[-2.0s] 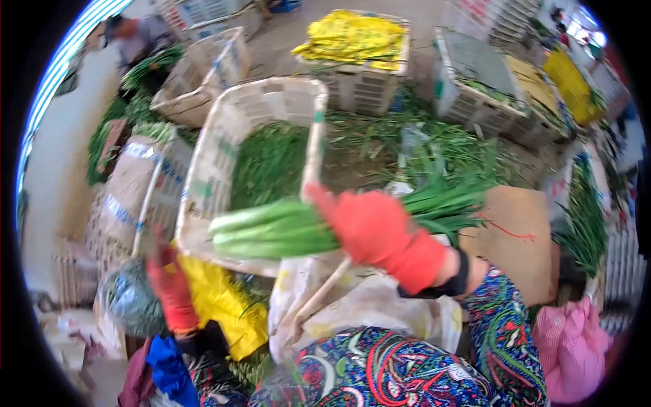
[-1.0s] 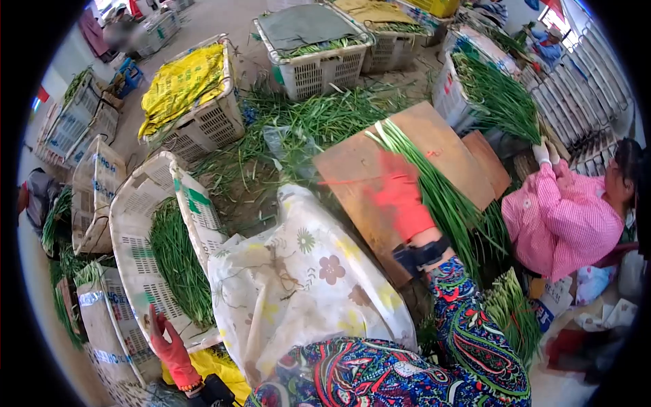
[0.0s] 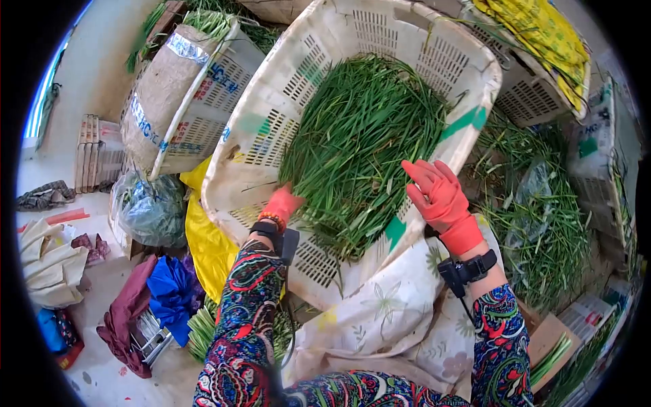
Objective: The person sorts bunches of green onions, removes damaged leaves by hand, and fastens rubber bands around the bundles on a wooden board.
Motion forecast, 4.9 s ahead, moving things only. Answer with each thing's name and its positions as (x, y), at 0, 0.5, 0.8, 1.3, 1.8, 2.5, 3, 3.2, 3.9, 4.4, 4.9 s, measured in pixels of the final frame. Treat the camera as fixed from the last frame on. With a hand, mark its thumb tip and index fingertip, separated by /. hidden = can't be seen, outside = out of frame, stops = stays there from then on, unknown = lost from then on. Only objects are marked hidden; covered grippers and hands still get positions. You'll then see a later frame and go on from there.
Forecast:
leafy bunch of green onions: hidden (321, 164) (319, 161) (325, 153) (336, 152) (333, 149) (350, 166) (353, 168) (363, 163) (399, 198) (449, 317)
left hand: (303, 199)/(289, 185) (336, 206)/(306, 193) (320, 205)/(298, 188) (318, 205)/(292, 186) (323, 207)/(303, 193) (305, 198)/(312, 188) (356, 232)/(334, 213) (354, 243)/(344, 212) (344, 213)/(347, 192) (370, 215)/(371, 199) outside/(52, 284)
right hand: (410, 189)/(406, 169) (412, 188)/(401, 170) (411, 187)/(400, 171) (413, 188)/(401, 172) (413, 188)/(404, 168) (383, 207)/(365, 180) (343, 199)/(332, 209) (349, 195)/(335, 203) (348, 205)/(332, 214) (424, 241)/(395, 240) (490, 390)/(450, 379)

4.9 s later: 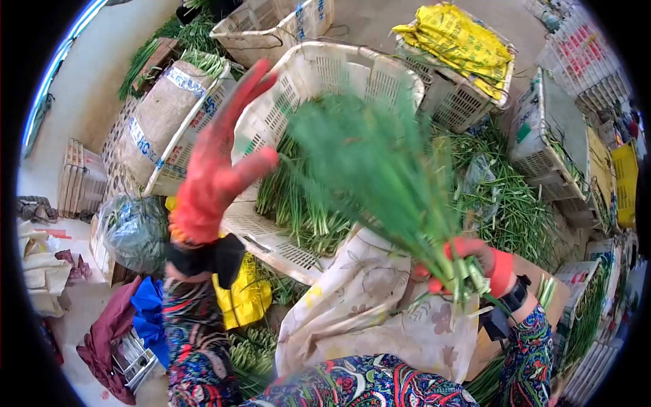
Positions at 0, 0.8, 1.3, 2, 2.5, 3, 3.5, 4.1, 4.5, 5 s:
leafy bunch of green onions: (392, 188) (352, 363) (360, 357) (411, 280) (414, 239) (416, 218) (414, 243) (369, 256) (370, 257) (371, 265)
left hand: (284, 156)/(263, 67) (312, 366)/(333, 350) (318, 354)/(343, 345) (403, 276)/(403, 274) (420, 218)/(431, 211) (424, 228)/(427, 226) (329, 307)/(343, 272) (305, 320)/(310, 283) (310, 319)/(310, 279) (307, 322)/(307, 283)
right hand: (455, 245)/(422, 260) (485, 331)/(424, 339) (462, 329)/(440, 339) (460, 266)/(434, 256) (446, 198)/(430, 199) (430, 197)/(417, 195) (489, 198)/(467, 197) (591, 183)/(585, 170) (528, 208)/(521, 202) (419, 238)/(418, 226)

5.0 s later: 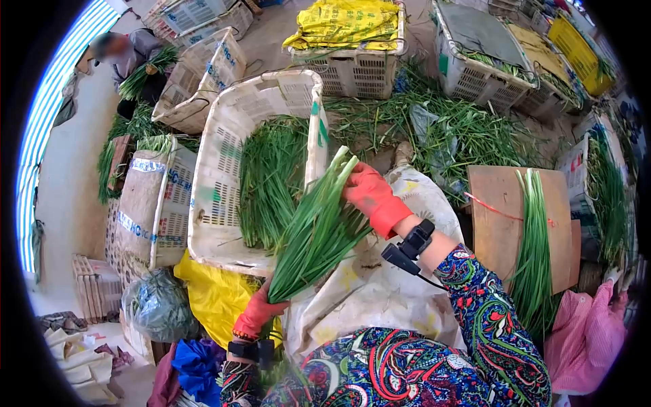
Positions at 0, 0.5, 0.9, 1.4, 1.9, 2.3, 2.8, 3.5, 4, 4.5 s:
left hand: (288, 306)/(278, 273) (290, 304)/(281, 273) (290, 307)/(288, 283) (292, 306)/(290, 286) (295, 302)/(293, 286) (298, 302)/(295, 290) (299, 301)/(296, 290) (297, 301)/(294, 290) (293, 298)/(290, 281) (293, 297)/(289, 278)
right hand: (341, 192)/(339, 184) (339, 197)/(338, 193) (448, 82)/(447, 84) (352, 188)/(354, 179) (463, 83)/(465, 80) (392, 207)/(392, 194) (425, 181)/(423, 147) (463, 121)/(469, 119) (342, 206)/(352, 197) (448, 131)/(432, 102)

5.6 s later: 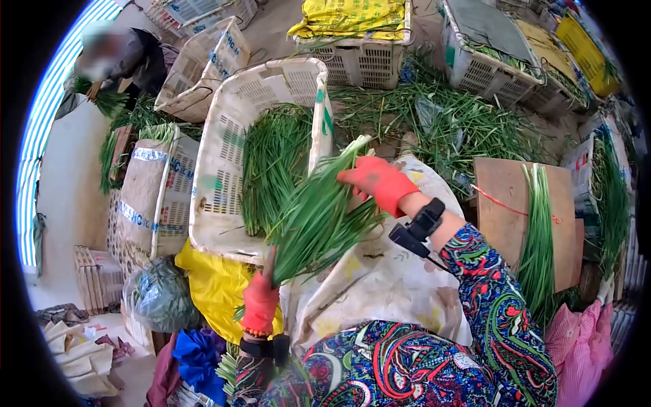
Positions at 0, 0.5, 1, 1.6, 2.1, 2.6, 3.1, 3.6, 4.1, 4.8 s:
leafy bunch of green onions: (317, 219) (321, 217) (323, 218) (326, 216) (333, 217) (370, 239) (369, 231) (347, 261) (344, 261) (332, 268)
left hand: (276, 281)/(272, 250) (284, 278)/(274, 250) (285, 278)/(275, 247) (276, 281)/(276, 250) (274, 283)/(277, 252) (312, 328)/(332, 306) (339, 247)/(349, 248) (303, 272)/(331, 277) (320, 313)/(338, 277) (305, 299)/(329, 281)
right hand: (343, 176)/(352, 183) (476, 86)/(465, 82) (364, 170)/(355, 166) (406, 206)/(390, 212) (388, 220)/(379, 225) (400, 174)/(375, 163) (411, 133)/(362, 144) (432, 123)/(404, 119) (377, 210)/(368, 176) (347, 231)/(349, 209)

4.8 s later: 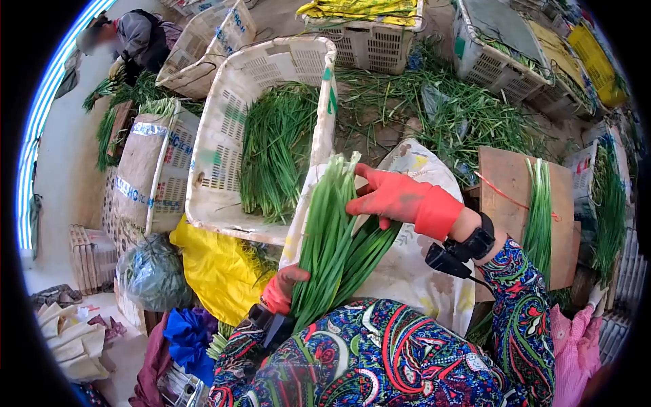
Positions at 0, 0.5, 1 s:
left hand: (303, 276)/(329, 259) (323, 291)/(341, 264) (316, 282)/(333, 256)
right hand: (352, 205)/(354, 184) (375, 195)/(379, 187) (355, 222)/(372, 220)

